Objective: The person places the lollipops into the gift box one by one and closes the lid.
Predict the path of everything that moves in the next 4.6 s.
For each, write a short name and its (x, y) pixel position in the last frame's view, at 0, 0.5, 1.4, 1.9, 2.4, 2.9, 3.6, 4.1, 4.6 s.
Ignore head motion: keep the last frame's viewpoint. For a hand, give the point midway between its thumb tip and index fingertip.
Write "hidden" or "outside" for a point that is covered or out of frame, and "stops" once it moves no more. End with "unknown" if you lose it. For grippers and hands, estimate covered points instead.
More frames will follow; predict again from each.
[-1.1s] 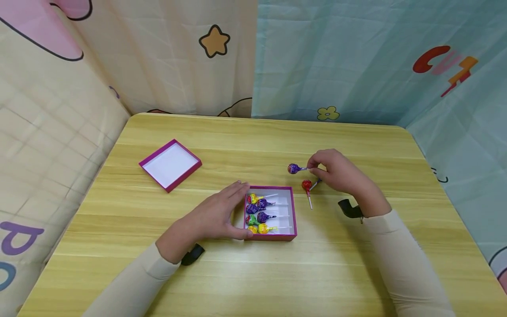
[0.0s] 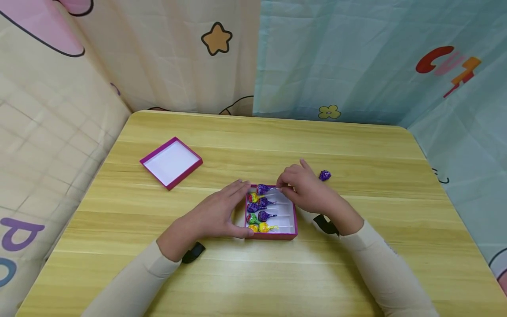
purple lollipop: (263, 189) (260, 194) (258, 202) stops
right hand: (279, 190) (275, 196) (273, 203) (273, 203) (272, 202) (296, 177) (328, 174) (330, 175) (324, 175)

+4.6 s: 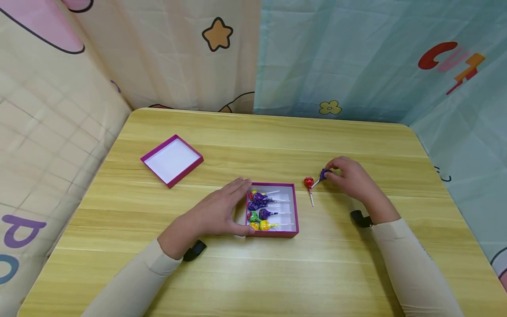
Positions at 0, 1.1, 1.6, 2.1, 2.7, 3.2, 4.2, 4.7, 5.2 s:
red lollipop: (309, 184) (309, 184) (309, 184) (309, 184) (304, 185) (301, 188) (301, 191) (302, 188) (282, 194)
right hand: (326, 173) (314, 191) (313, 196) (312, 199) (313, 198) (314, 199) (315, 198) (319, 194) (300, 198)

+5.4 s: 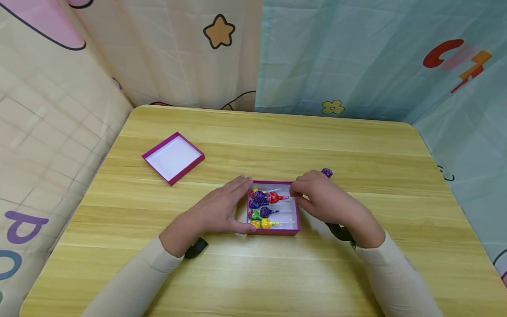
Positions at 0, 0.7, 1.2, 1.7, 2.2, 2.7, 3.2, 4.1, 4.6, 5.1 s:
red lollipop: (274, 198) (261, 207) stops
purple lollipop: (326, 173) (326, 173) (326, 173) (326, 173) (323, 175) (321, 177) (321, 172) (316, 175) (313, 177) (308, 181)
right hand: (291, 201) (277, 207) (277, 209) (281, 202) (308, 183) (315, 187) (317, 191) (323, 189) stops

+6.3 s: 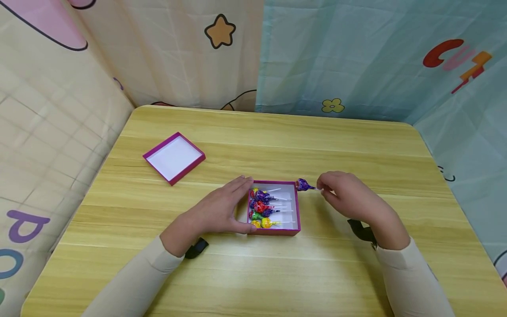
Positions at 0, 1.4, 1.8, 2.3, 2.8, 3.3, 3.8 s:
purple lollipop: (303, 185) (265, 211) (263, 214) (260, 217) stops
right hand: (318, 193) (282, 213) (280, 215) (278, 217) (277, 218) (275, 216) (279, 215)

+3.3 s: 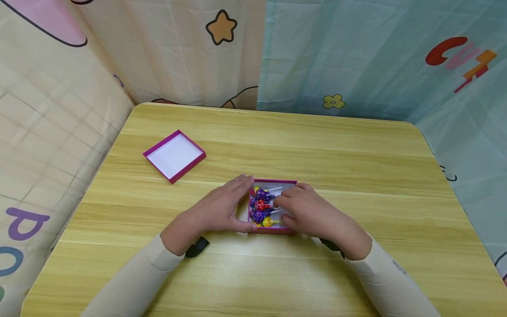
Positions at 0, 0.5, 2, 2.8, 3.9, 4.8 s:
right hand: (277, 215) (281, 214) (296, 202) (310, 181) (261, 152) (211, 144)

